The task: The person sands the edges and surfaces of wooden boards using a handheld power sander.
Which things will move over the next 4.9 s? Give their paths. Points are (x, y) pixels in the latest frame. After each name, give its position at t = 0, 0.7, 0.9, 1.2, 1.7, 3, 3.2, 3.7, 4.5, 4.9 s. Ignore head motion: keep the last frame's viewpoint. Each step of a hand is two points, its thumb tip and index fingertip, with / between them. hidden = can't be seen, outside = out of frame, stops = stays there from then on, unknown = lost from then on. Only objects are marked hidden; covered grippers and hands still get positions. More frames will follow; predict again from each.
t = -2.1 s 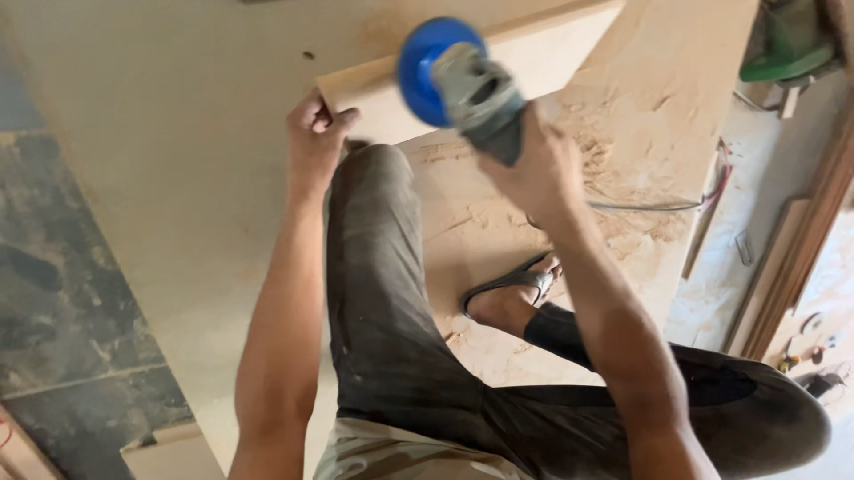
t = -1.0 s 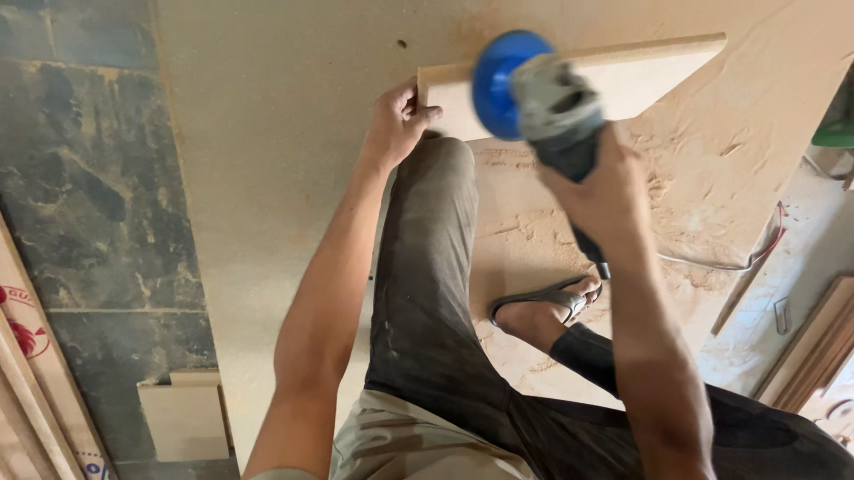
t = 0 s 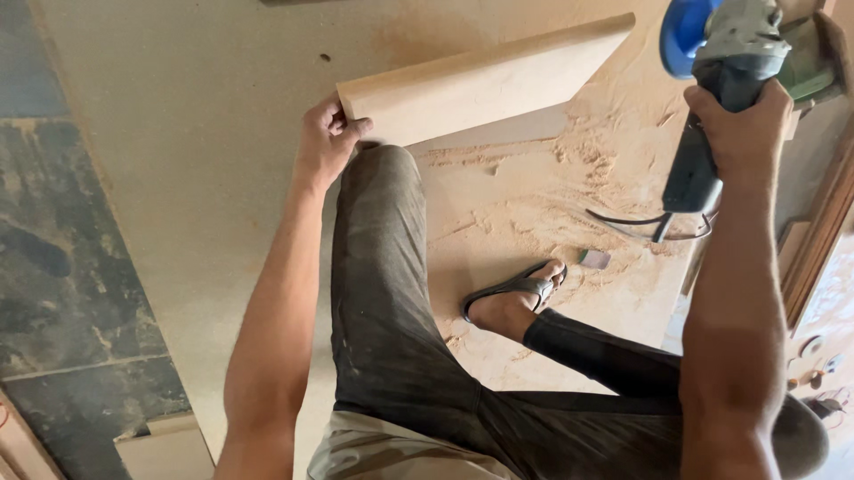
angle grinder with blue sanding disc: (727, 83) (437, 124) (418, 133) (510, 106) (427, 120) (507, 99) (447, 101) (478, 107) (626, 129) (629, 157)
light wooden board: (480, 85) (479, 84) (478, 86) (468, 81) (477, 78) (470, 81) (479, 80) (472, 83) (455, 87) (433, 82)
left hand: (367, 124)/(362, 98) (359, 125)/(358, 102) (357, 120)/(360, 104) (363, 121)/(356, 93) (359, 122)/(359, 98) (362, 122)/(358, 97) (363, 122)/(359, 99) (362, 123)/(356, 95) (338, 90)/(343, 81) (321, 102)/(308, 89)
right hand: (692, 97)/(724, 83) (442, 168)/(473, 118) (425, 170)/(451, 118) (494, 147)/(527, 116) (436, 155)/(457, 105) (490, 139)/(523, 96) (454, 145)/(480, 97) (465, 144)/(498, 106) (605, 135)/(620, 120) (651, 154)/(619, 147)

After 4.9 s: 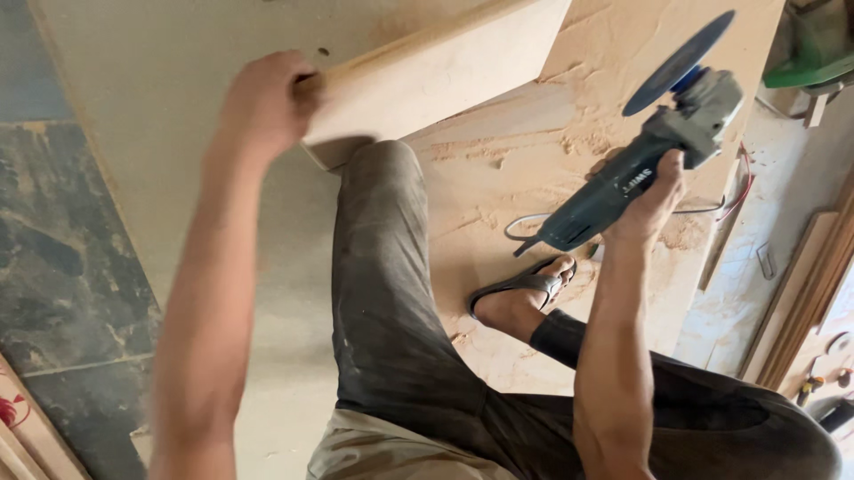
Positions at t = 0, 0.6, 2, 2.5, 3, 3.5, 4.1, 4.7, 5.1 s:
angle grinder with blue sanding disc: (651, 153) (607, 119) (612, 35) (659, 112) (627, 139) (619, 118) (532, 129) (581, 118) (558, 113)
light wooden board: (440, 73) (436, 68) (410, 68) (444, 71) (450, 72) (460, 88) (448, 93) (457, 90) (456, 84)
left hand: (323, 97)/(310, 84) (323, 54)/(321, 68) (295, 78)/(299, 56) (401, 66)/(360, 69) (434, 76)/(391, 85) (361, 130)/(332, 117) (355, 134)/(325, 122) stops
right hand: (675, 151)/(640, 142) (576, 130)/(595, 114) (586, 60)/(619, 21) (645, 117)/(642, 108) (652, 146)/(609, 138) (581, 144)/(602, 121) (523, 175)/(561, 133) (561, 162)/(606, 122) (555, 161)/(596, 121)

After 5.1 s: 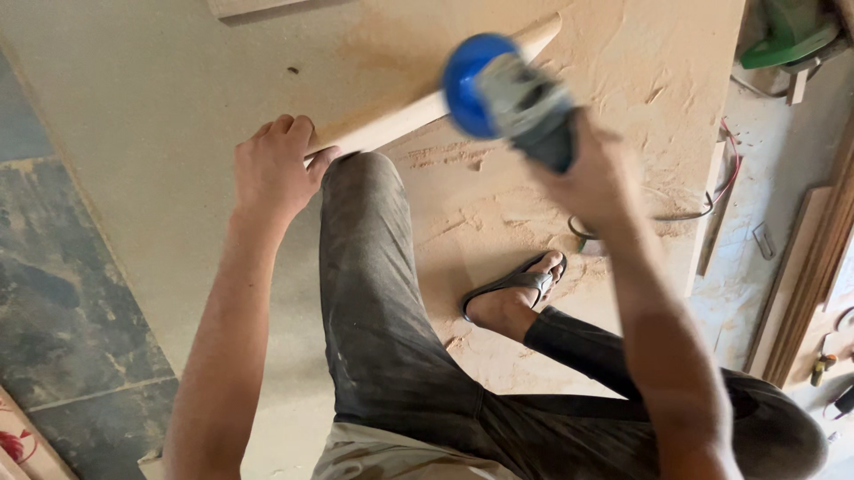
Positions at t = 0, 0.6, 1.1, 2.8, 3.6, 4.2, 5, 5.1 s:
angle grinder with blue sanding disc: (531, 115) (512, 119) (560, 81) (652, 170) (677, 187) (686, 201) (616, 172) (586, 180)
light wooden board: (430, 96) (405, 86) (407, 88) (438, 78) (387, 126) (450, 83) (444, 87) (439, 87)
left hand: (335, 149)/(304, 144) (322, 125)/(290, 101) (323, 129)/(291, 107) (392, 6)/(379, 20) (309, 108)/(307, 94) (376, 57)/(356, 48) (395, 85)/(369, 49) (394, 86)/(370, 50)
right hand: (532, 162)/(569, 119) (496, 157)/(536, 123) (536, 116)/(578, 84) (652, 175)/(635, 158) (716, 208)/(661, 163) (726, 217)/(670, 165) (570, 211)/(604, 170) (552, 228)/(570, 180)

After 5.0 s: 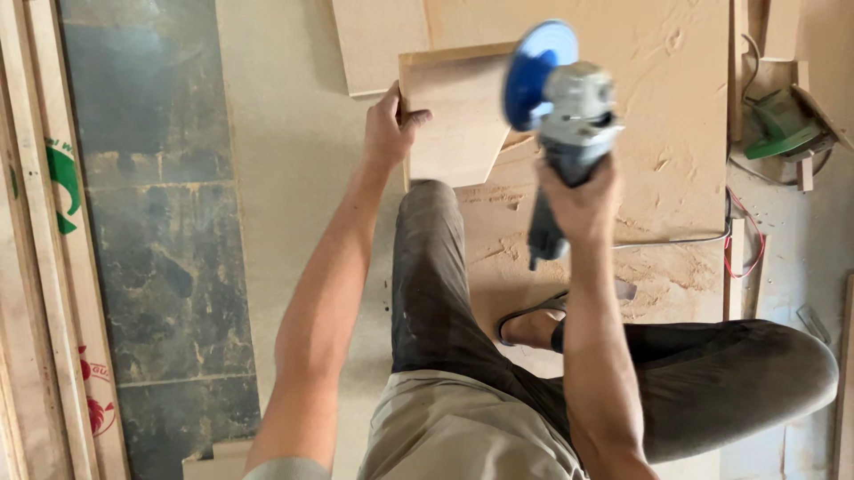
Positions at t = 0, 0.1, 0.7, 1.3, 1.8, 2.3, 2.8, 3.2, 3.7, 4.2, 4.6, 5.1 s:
angle grinder with blue sanding disc: (571, 136) (547, 131) (536, 127) (497, 117) (632, 108) (498, 115) (515, 110) (621, 107) (492, 119) (590, 119) (582, 129) (574, 132)
left hand: (428, 113)/(413, 89) (427, 112)/(414, 89) (430, 112)/(416, 91) (425, 112)/(411, 83) (421, 109)/(409, 87) (428, 97)/(424, 83) (436, 97)/(430, 72) (435, 104)/(424, 78) (423, 99)/(423, 86) (437, 109)/(426, 83) (436, 107)/(423, 84) (434, 108)/(421, 89)
right hand: (543, 165)/(565, 139) (527, 163)/(539, 138) (510, 159)/(539, 131) (486, 154)/(533, 122) (592, 135)/(629, 109) (490, 155)/(534, 118) (505, 150)/(549, 111) (588, 138)/(637, 104) (486, 159)/(527, 120) (562, 153)/(610, 115) (551, 158)/(601, 124) (549, 163)/(594, 126)

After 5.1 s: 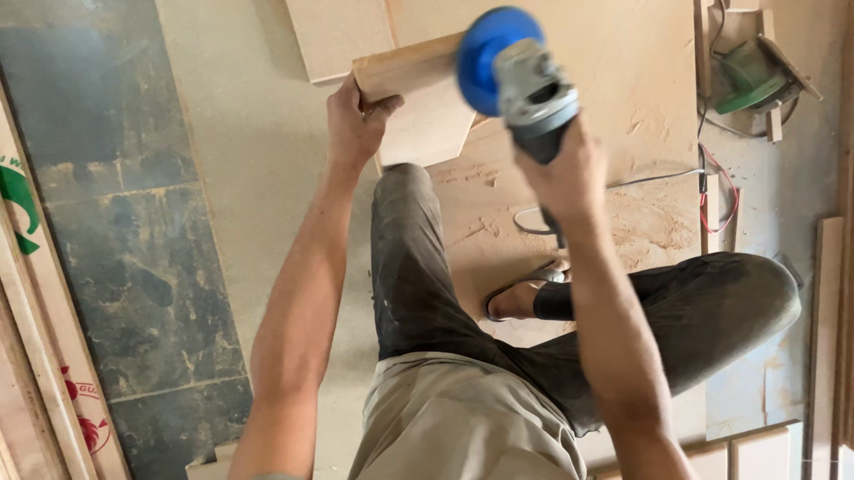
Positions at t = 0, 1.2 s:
angle grinder with blue sanding disc: (536, 112) (521, 98)

